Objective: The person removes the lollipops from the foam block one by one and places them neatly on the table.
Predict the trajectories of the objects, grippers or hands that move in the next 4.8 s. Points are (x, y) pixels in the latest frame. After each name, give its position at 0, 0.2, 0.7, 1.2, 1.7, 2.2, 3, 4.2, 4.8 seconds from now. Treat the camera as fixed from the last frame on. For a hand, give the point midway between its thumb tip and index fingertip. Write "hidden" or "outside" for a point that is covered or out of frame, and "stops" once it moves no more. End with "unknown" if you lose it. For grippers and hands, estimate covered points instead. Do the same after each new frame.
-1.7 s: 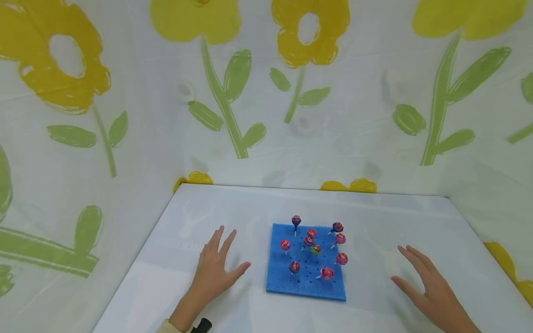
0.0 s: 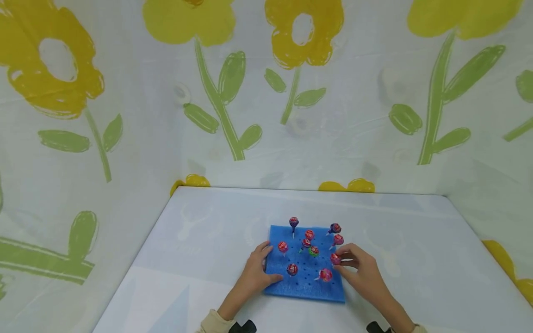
pink lollipop: (336, 259) (333, 258) (339, 253) (351, 246) (355, 238) (353, 228) (353, 221) (348, 223) (346, 224)
right hand: (334, 261) (332, 261) (337, 255) (349, 247) (354, 239) (352, 229) (352, 220) (346, 224) (344, 226)

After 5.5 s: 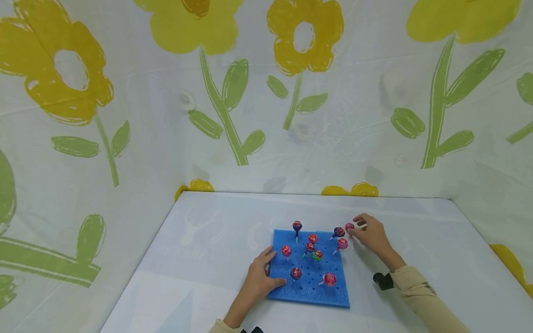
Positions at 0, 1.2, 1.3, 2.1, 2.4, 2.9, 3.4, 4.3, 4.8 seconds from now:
purple lollipop: (339, 232) (339, 232) (339, 232) (333, 228) (331, 227) (332, 226) (336, 219) (353, 216) (362, 220)
right hand: (351, 227) (347, 231) (346, 231) (332, 230) (329, 228) (329, 227) (334, 221) (352, 217) (360, 219)

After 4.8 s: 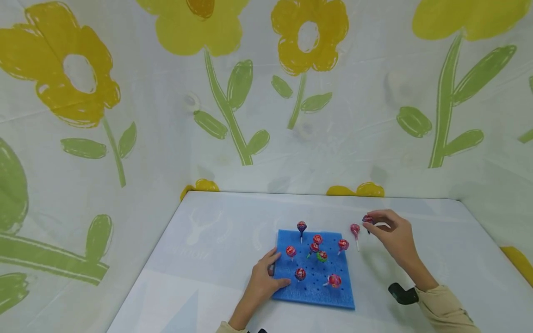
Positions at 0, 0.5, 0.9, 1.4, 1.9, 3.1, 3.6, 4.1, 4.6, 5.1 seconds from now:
right hand: (365, 220) (372, 221) (374, 224) (373, 222) (368, 222) (367, 230) (368, 229) (370, 228) (367, 230) (359, 237)

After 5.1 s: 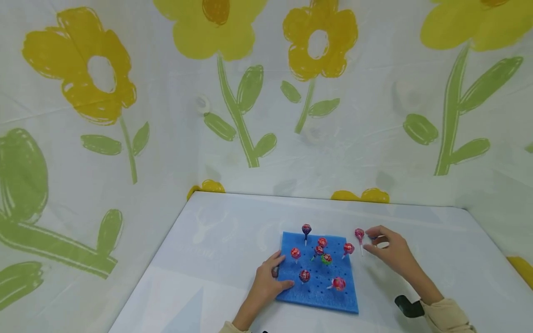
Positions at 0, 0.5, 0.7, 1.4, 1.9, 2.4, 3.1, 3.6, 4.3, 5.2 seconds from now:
pink lollipop: (349, 249) (349, 249) (349, 249) (345, 247) (351, 243) (363, 238) (374, 233) (382, 230) (390, 228) (389, 230)
right hand: (364, 241) (353, 247) (349, 248) (342, 248) (348, 243) (360, 238) (372, 233) (380, 228) (390, 225) (388, 228)

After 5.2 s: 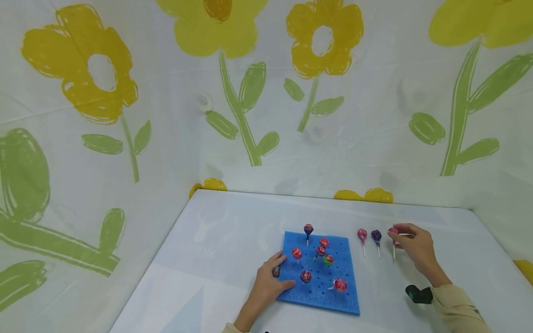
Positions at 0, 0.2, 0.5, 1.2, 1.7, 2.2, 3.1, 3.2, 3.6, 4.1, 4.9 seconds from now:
right hand: (391, 229) (390, 230) (388, 231) (390, 236) (393, 235) (393, 231) (380, 235) (378, 236) (371, 243) (363, 255) (344, 286)

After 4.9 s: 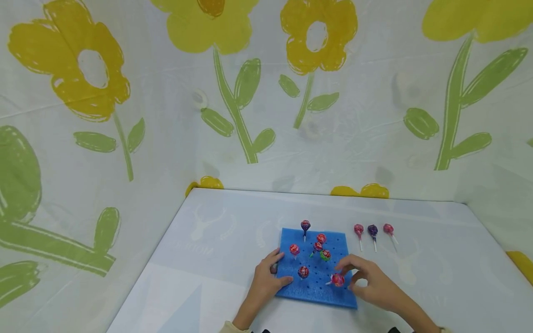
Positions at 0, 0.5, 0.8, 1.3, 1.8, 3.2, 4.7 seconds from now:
pink lollipop: (337, 279) (333, 280) (330, 278) (332, 271) (347, 261) (384, 236) (405, 217)
right hand: (341, 281) (328, 281) (326, 281) (328, 271) (344, 262) (381, 236) (402, 214)

